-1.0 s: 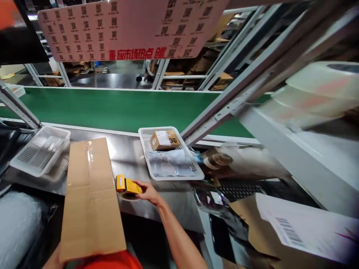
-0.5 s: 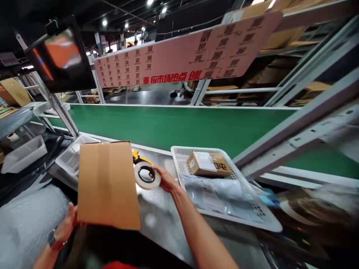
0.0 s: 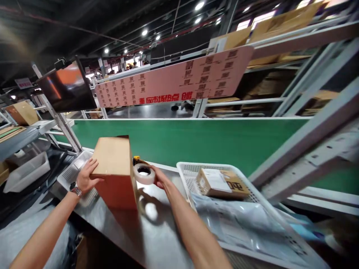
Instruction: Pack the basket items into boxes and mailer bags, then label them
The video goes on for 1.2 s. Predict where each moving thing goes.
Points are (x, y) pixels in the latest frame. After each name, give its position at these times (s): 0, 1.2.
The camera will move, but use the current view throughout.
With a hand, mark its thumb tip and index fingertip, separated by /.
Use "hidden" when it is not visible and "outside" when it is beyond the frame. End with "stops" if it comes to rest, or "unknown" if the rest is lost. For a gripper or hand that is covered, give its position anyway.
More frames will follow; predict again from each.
large brown cardboard box: (116, 172) (113, 185)
tape roll with yellow dispenser: (144, 172) (144, 261)
left hand: (102, 180)/(99, 164) (102, 196)/(94, 168)
right hand: (145, 166)/(145, 166) (154, 252)/(152, 249)

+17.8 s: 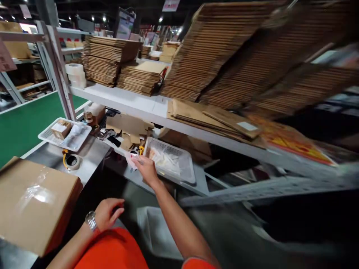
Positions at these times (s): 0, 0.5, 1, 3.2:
white shipping label: (132, 160) (175, 202) (201, 199) (179, 216)
left hand: (123, 209)/(125, 203) (174, 210)/(165, 210) (202, 209)/(189, 211) (175, 215)/(179, 208)
right hand: (132, 159)/(134, 162) (177, 206)/(169, 204) (203, 211)/(190, 206) (197, 224)/(190, 219)

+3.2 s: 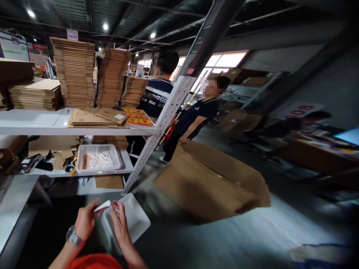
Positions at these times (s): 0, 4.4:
white shipping label: (102, 207) (78, 223)
left hand: (98, 209)/(101, 200) (92, 235)/(93, 233)
right hand: (112, 204)/(112, 203) (73, 211)/(76, 210)

